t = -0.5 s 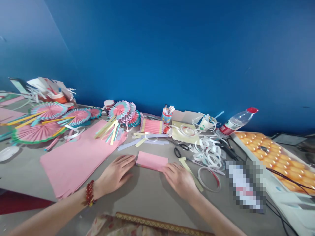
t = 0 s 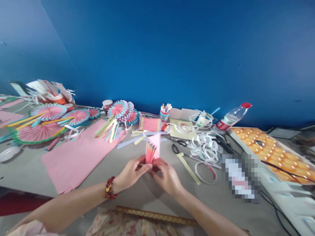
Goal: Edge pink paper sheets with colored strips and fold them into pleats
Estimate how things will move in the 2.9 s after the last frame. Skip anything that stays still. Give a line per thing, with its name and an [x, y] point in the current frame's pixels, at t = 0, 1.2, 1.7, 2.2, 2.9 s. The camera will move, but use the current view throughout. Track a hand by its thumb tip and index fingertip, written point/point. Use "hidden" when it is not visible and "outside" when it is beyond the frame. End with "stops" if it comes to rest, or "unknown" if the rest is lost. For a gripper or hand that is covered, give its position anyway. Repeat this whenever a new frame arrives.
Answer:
small pleated pink paper with colored edges: [153, 149] [151, 161] [149, 161] [149, 161] [149, 159]
left hand: [151, 164]/[154, 162] [141, 162]/[147, 160] [140, 165]/[141, 165] [140, 163]/[140, 165] [139, 156]/[140, 158]
right hand: [151, 169]/[150, 169] [157, 164]/[156, 163] [160, 169]/[157, 167] [158, 168]/[159, 170] [157, 160]/[158, 163]

